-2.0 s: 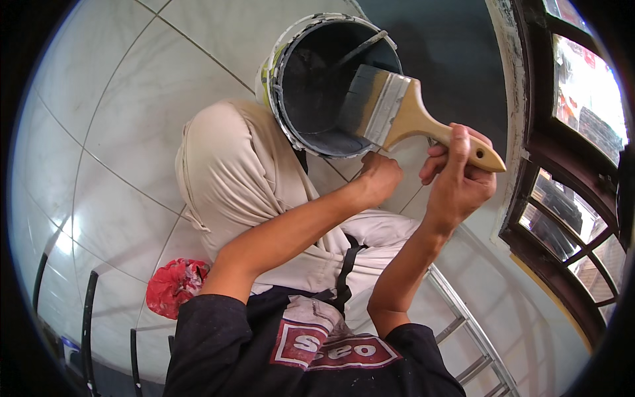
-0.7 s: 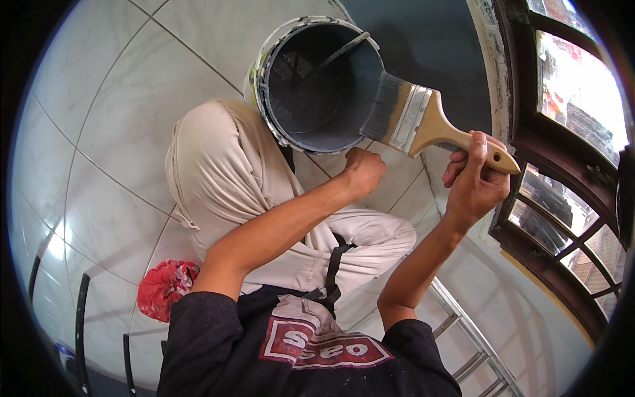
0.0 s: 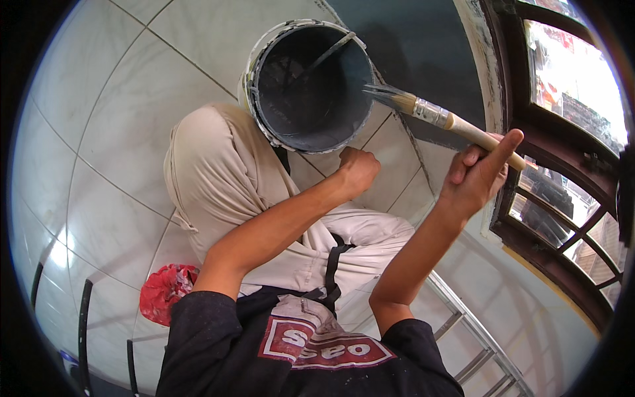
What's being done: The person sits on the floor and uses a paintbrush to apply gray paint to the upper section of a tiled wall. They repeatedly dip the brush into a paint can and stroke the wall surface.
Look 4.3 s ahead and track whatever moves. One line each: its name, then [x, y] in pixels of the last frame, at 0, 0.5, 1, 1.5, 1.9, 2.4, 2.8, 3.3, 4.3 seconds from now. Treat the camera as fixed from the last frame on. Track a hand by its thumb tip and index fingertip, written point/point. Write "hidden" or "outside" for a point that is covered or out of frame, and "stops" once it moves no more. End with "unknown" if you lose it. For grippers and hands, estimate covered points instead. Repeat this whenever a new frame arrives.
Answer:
wide wooden-handled paintbrush: [443, 119] [409, 107] [410, 117] [431, 163] [406, 172] [409, 166] [410, 159] [412, 158] [466, 185]
left hand: [358, 176]/[359, 176] [359, 174]/[361, 173] [354, 173]/[357, 173] [370, 187]/[367, 183] [412, 192]/[405, 189] [409, 174]/[401, 175] [411, 164]/[402, 165] [414, 161]/[406, 164] [465, 192]/[460, 184]
right hand: [518, 135]/[485, 141] [484, 110]/[452, 117] [475, 119]/[448, 129] [465, 196]/[445, 179] [410, 212]/[404, 194] [403, 181]/[392, 178] [407, 169]/[395, 170] [409, 166]/[398, 167] [454, 202]/[449, 193]

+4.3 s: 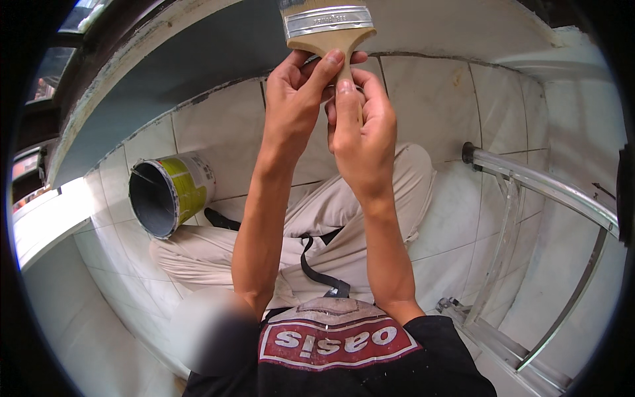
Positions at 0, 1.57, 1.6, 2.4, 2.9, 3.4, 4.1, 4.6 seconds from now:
wide wooden-handled paintbrush: [330, 38] [323, 68] [323, 66] [317, 42] [317, 62] [322, 87] [306, 29] [306, 41]
left hand: [336, 49]/[341, 42] [321, 73]/[330, 75] [321, 72]/[329, 74] [322, 57]/[329, 49] [319, 70]/[327, 70] [322, 92]/[330, 93] [308, 37]/[319, 38] [311, 57]/[320, 48]
right hand: [344, 82]/[334, 79] [328, 85]/[323, 96] [328, 84]/[322, 95] [326, 88]/[324, 79] [324, 87]/[320, 89] [327, 101]/[321, 113] [311, 59]/[307, 64] [317, 91]/[315, 80]

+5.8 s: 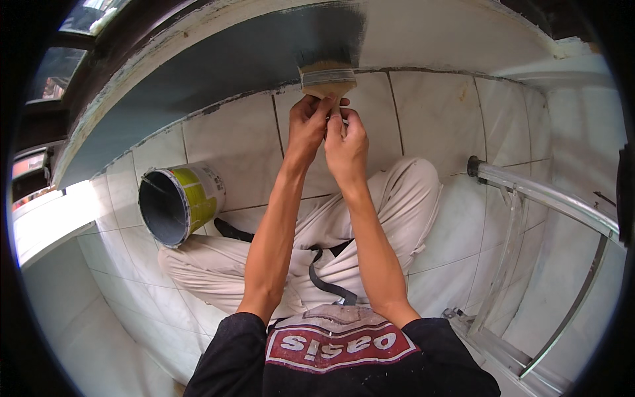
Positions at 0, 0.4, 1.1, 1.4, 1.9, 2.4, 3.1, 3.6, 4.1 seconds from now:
wide wooden-handled paintbrush: [328, 85] [316, 39] [299, 89] [319, 75] [318, 64] [326, 84] [319, 86] [321, 95] [315, 67]
left hand: [330, 94]/[336, 95] [320, 46]/[332, 54] [304, 110]/[310, 95] [322, 92]/[325, 79] [320, 77]/[324, 72] [331, 98]/[332, 89] [322, 95]/[326, 97] [320, 104]/[326, 108] [316, 73]/[323, 79]
right hand: [333, 111]/[333, 112] [327, 68]/[325, 72] [316, 145]/[315, 125] [330, 112]/[327, 98] [325, 94]/[324, 84] [334, 118]/[334, 107] [324, 107]/[327, 107] [324, 108]/[322, 119] [321, 88]/[321, 93]

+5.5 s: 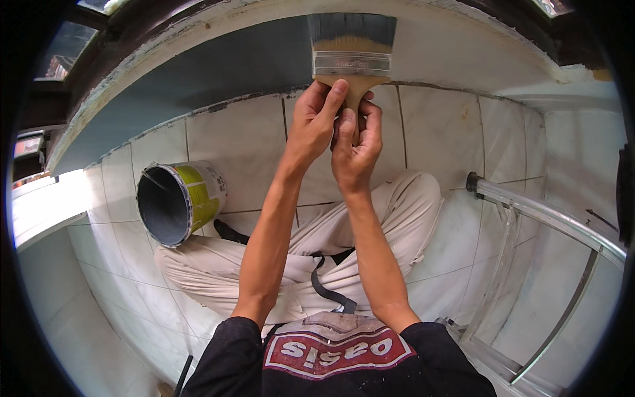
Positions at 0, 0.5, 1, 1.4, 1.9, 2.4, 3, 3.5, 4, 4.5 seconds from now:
wide wooden-handled paintbrush: [352, 78] [353, 76] [357, 95] [353, 98] [345, 92] [350, 104] [333, 93] [343, 109] [335, 85] [350, 84]
left hand: [342, 83]/[355, 80] [337, 77]/[357, 84] [313, 125]/[322, 127] [323, 163]/[320, 157] [324, 164]/[321, 156] [325, 166]/[320, 156] [325, 168]/[322, 157] [325, 165]/[320, 156] stops
right hand: [347, 113]/[351, 102] [340, 109]/[356, 99] [338, 123]/[357, 114] [333, 122]/[350, 115] [331, 117]/[349, 112] [333, 126]/[350, 122] [319, 119]/[337, 115] [332, 133]/[345, 128] [336, 112]/[334, 114] [351, 115]/[349, 118]

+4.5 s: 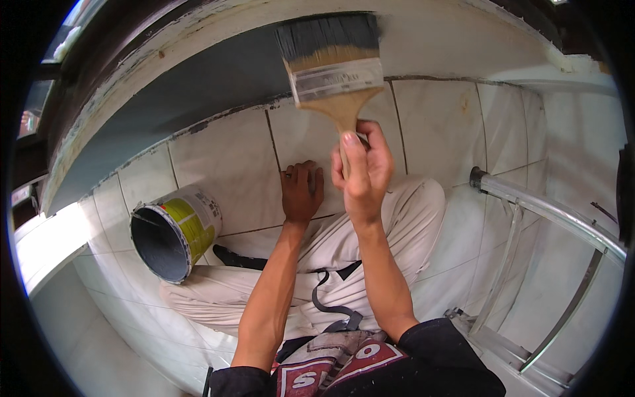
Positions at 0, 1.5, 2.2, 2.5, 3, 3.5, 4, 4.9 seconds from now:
wide wooden-handled paintbrush: [340, 95] [344, 97] [318, 96] [317, 100] [324, 105] [256, 167] [158, 281] [163, 254]
left hand: [319, 172]/[314, 165] [309, 187]/[306, 183] [285, 224]/[284, 224] [283, 221]/[283, 222] [285, 218]/[285, 217] [301, 227]/[303, 219] [301, 212]/[301, 203] [330, 182]/[327, 170]
right hand: [345, 133]/[342, 135] [353, 129]/[346, 140] [323, 113]/[320, 123] [322, 116]/[319, 125] [330, 120]/[328, 128] [294, 216]/[297, 202] [174, 297]/[168, 284] [153, 261]/[159, 252]

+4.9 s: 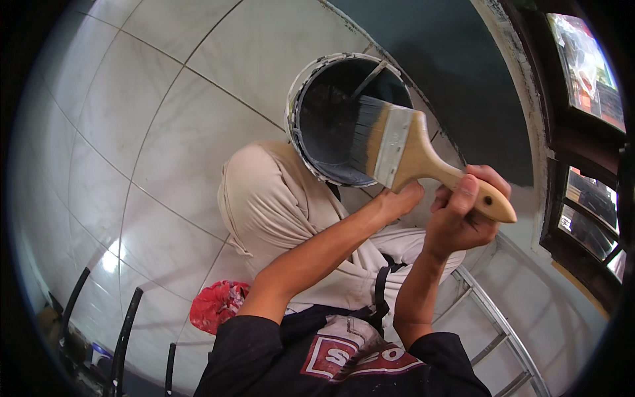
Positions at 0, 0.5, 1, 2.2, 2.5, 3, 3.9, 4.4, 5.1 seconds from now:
wide wooden-handled paintbrush: [411, 154] [386, 144] [378, 138] [446, 143] [458, 143] [480, 141] [452, 147] [458, 193] [465, 202]
left hand: [416, 200]/[416, 191] [416, 199]/[416, 192] [410, 201]/[412, 196] [400, 207]/[404, 199] [400, 205]/[404, 196] [399, 202]/[402, 197] [394, 196]/[394, 192] [453, 228]/[450, 219] [463, 204]/[456, 205]
right hand: [458, 173]/[458, 171] [417, 144]/[423, 149] [408, 139]/[413, 143] [499, 140]/[497, 142] [512, 140]/[509, 142] [559, 155]/[526, 152] [506, 146]/[490, 168] [479, 225]/[465, 221] [461, 217]/[452, 212]

